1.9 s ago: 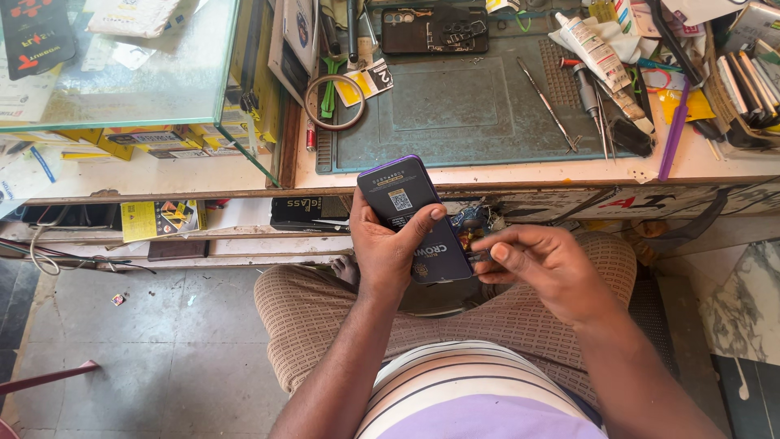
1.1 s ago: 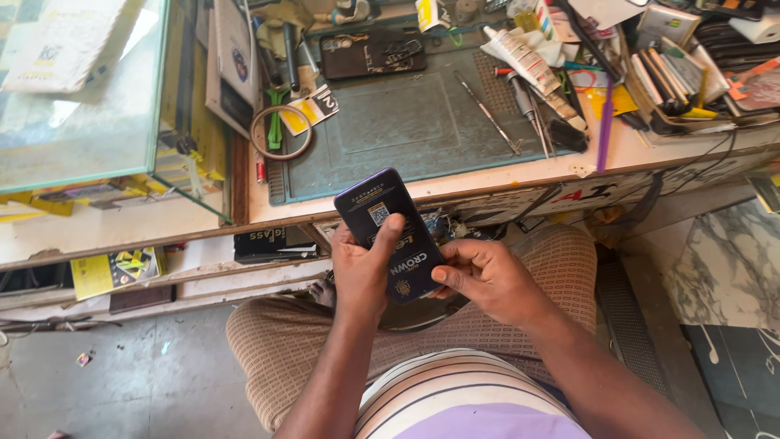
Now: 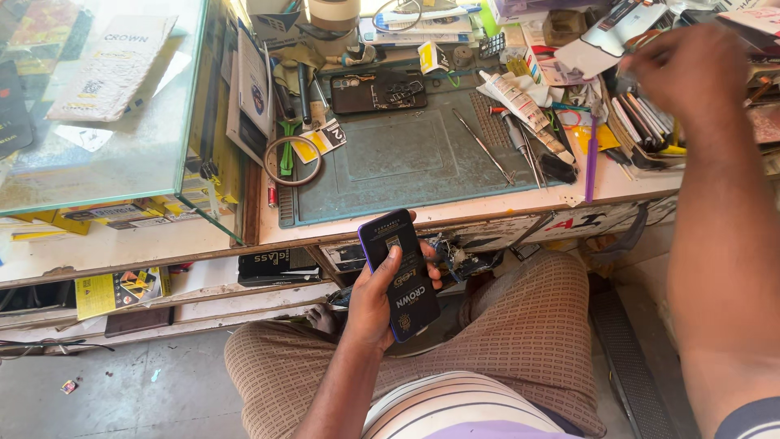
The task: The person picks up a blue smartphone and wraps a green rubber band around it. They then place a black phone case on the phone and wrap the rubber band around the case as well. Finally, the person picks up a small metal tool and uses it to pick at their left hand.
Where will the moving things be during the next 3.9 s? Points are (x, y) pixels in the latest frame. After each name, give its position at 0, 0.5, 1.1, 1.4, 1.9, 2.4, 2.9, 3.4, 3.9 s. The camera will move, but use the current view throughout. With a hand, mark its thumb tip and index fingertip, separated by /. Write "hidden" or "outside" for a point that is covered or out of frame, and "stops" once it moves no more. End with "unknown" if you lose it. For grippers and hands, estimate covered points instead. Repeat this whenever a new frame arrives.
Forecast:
blue smartphone with printed screen film: (400, 276) (400, 276) (401, 278) (399, 277) (401, 280) (399, 283) (405, 306) (419, 261) (411, 278)
green rubber band: hidden hidden hidden (578, 93) (465, 160) (464, 180) (441, 236) (401, 278) (455, 247)
left hand: (394, 247)/(409, 218) (395, 247)/(411, 223) (398, 251)/(413, 226) (394, 252)/(409, 226) (396, 254)/(412, 230) (395, 256)/(430, 253) (389, 288)/(436, 274) (432, 286)/(421, 244) (418, 294)/(426, 248)
right hand: (623, 64)/(643, 63) (609, 75)/(616, 82) (567, 125)/(561, 103) (597, 99)/(592, 94) (474, 152)/(471, 140) (467, 176)/(466, 171) (446, 223)/(438, 219) (431, 317)/(416, 295) (567, 190)/(529, 191)

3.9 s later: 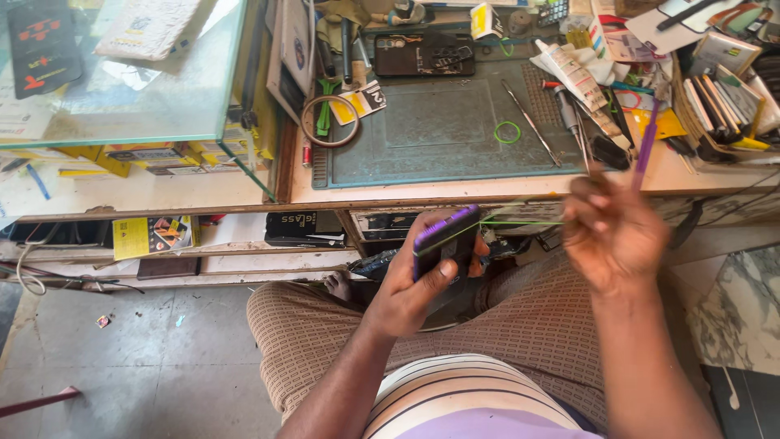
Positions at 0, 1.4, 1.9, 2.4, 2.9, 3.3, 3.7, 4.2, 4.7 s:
blue smartphone with printed screen film: (447, 248) (443, 258) (484, 273) (448, 252) (438, 265) (441, 271) (448, 279) (456, 251) (458, 251)
green rubber band: (494, 223) (484, 229) (496, 265) (451, 244) (447, 235) (449, 235) (455, 242) stops
left hand: (454, 265)/(465, 219) (449, 258)/(470, 229) (469, 292)/(485, 236) (454, 264)/(460, 239) (448, 249)/(449, 217) (444, 250)/(470, 244) (453, 254)/(478, 250) (465, 264)/(461, 216) (462, 260)/(452, 213)
right hand: (628, 170)/(584, 169) (671, 219)/(605, 243) (540, 313)/(483, 233) (472, 255)/(478, 241) (477, 251)/(495, 237) (492, 241)/(489, 214) (494, 241)/(489, 220) (483, 241)/(475, 217) (470, 240)/(469, 222)

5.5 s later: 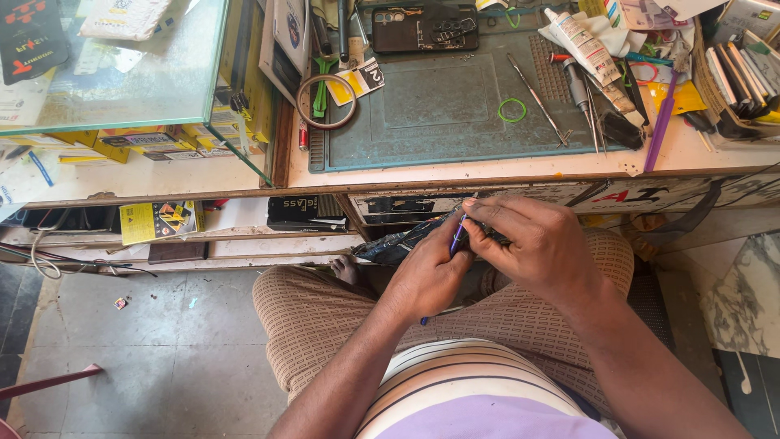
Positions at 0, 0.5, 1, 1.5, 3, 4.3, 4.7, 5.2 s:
blue smartphone with printed screen film: (458, 240) (450, 263) (451, 270) (452, 270) (453, 274) (451, 282) (465, 257) (411, 216)
green rubber band: (459, 225) (460, 223) (461, 227) (464, 223) (465, 227) (484, 244) (513, 236) (442, 254)
left hand: (463, 256)/(461, 207) (452, 239)/(481, 239) (452, 241)/(483, 241) (423, 225)/(482, 230) (425, 222)/(491, 237) (452, 227)/(494, 262) (360, 198)/(459, 228) (397, 191)/(428, 160)
right hand: (465, 230)/(468, 205) (500, 235)/(485, 195) (499, 236)/(488, 202) (498, 255)/(491, 202) (507, 230)/(492, 206) (492, 239)/(472, 217) (517, 226)/(506, 216) (508, 182)/(507, 178)

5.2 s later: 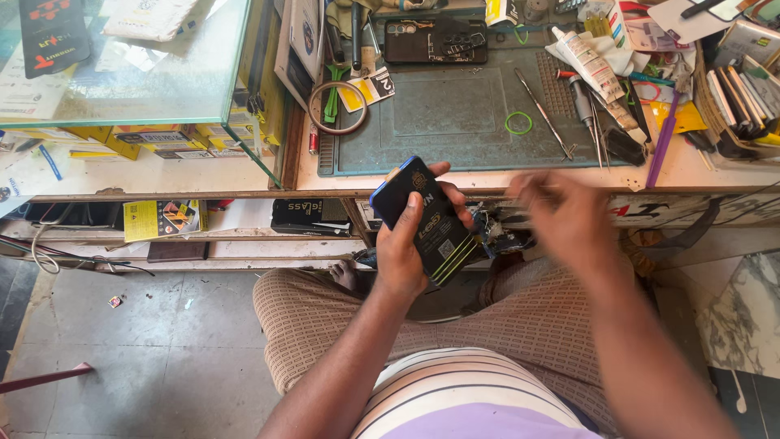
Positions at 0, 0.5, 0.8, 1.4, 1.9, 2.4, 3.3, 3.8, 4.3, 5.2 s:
blue smartphone with printed screen film: (424, 221) (427, 249) (437, 272) (440, 270) (436, 236) (433, 220) (435, 268) (461, 268) (446, 240) (429, 287)
green rubber band: (453, 260) (442, 297) (449, 327) (450, 323) hidden hidden (457, 305) hidden hidden (426, 339)
green rubber band: (518, 123) (502, 134) (452, 200) (449, 214) (447, 228) (463, 225) (504, 190) (499, 214) (440, 251) (445, 240)
left hand: (412, 196)/(442, 167) (420, 218)/(457, 184) (420, 241)/(471, 233) (428, 242)/(470, 230) (471, 242)/(465, 207) (444, 222)/(439, 212) (436, 270)/(460, 214) (452, 287)/(477, 234) (453, 261)/(443, 248) (405, 236)/(467, 247)
right hand: (517, 191)/(515, 188) (509, 135)/(513, 134) (465, 204)/(461, 204) (470, 198)/(465, 205) (454, 251)/(432, 218) (510, 241)/(525, 227) (749, 136)/(546, 72) (562, 206)/(456, 169) (463, 268)/(459, 251) (498, 244)/(506, 239)

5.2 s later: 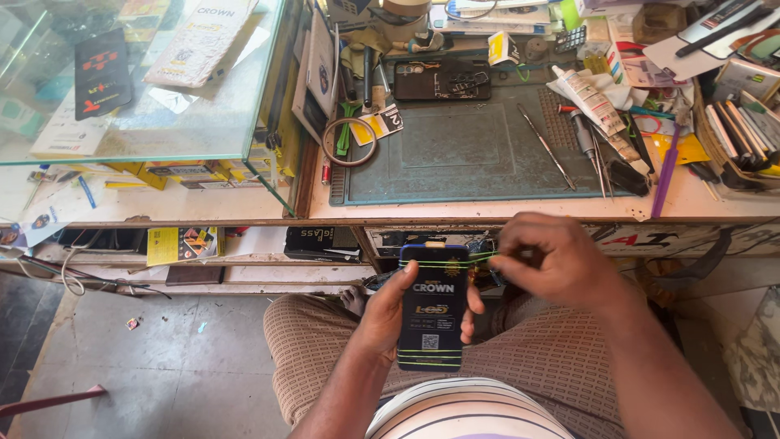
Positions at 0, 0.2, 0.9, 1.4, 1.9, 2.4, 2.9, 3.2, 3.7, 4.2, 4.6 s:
blue smartphone with printed screen film: (433, 307) (437, 309) (437, 296) (465, 293) (447, 278) (430, 297) (450, 293) (457, 299) (451, 285) (442, 316) (442, 320)
green rubber band: (429, 359) (433, 362) (451, 336) (442, 336) (434, 336) (426, 336) hidden hidden hidden (426, 355) (428, 365)
green rubber band: (448, 262) (476, 272) (463, 251) (480, 286) (455, 290) (477, 268) (495, 255) (457, 297) (450, 291) (452, 286) (450, 285)
left hand: (409, 258)/(470, 269) (407, 264)/(469, 272) (407, 281)/(450, 240) (461, 311)/(472, 271) (449, 292)/(466, 271) (424, 283)/(460, 261) (445, 314)/(474, 260) (462, 312)/(457, 285) (455, 300)/(450, 284) (435, 294)/(470, 281) (433, 287)/(478, 286)
right hand: (501, 266)/(508, 262) (541, 273)/(560, 273) (696, 210)/(560, 197) (479, 312)/(460, 271) (489, 303)/(479, 286) (600, 263)/(578, 275) (613, 215)/(491, 218) (475, 316)/(459, 279) (472, 320)/(466, 305) (494, 291)/(496, 276) (490, 293)/(488, 279)

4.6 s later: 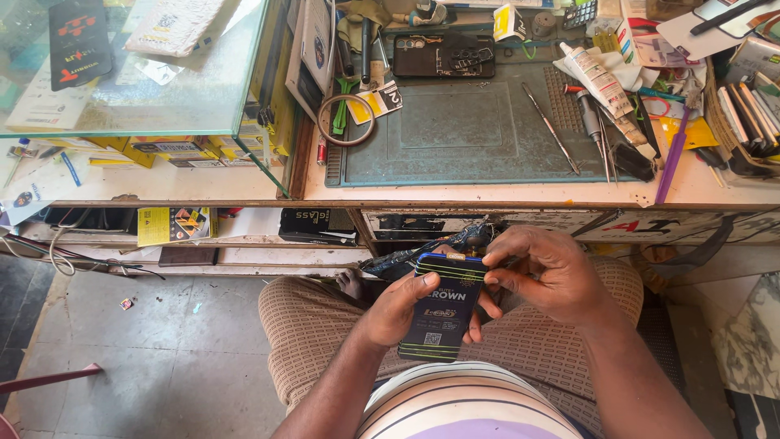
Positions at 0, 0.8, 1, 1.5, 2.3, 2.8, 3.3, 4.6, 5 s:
blue smartphone with printed screen film: (442, 307) (450, 318) (451, 318) (455, 322) (456, 325) (457, 322) stops
green rubber band: (428, 352) (440, 365) (442, 366) (447, 374) (449, 377) (452, 374) stops
left hand: (434, 273)/(479, 273) (436, 269)/(484, 234) (437, 263)/(487, 232) (442, 264)/(496, 242) (444, 263)/(498, 241) (439, 261)/(496, 241) (427, 253)/(494, 232) (424, 271)/(490, 234) (426, 265)/(493, 236)

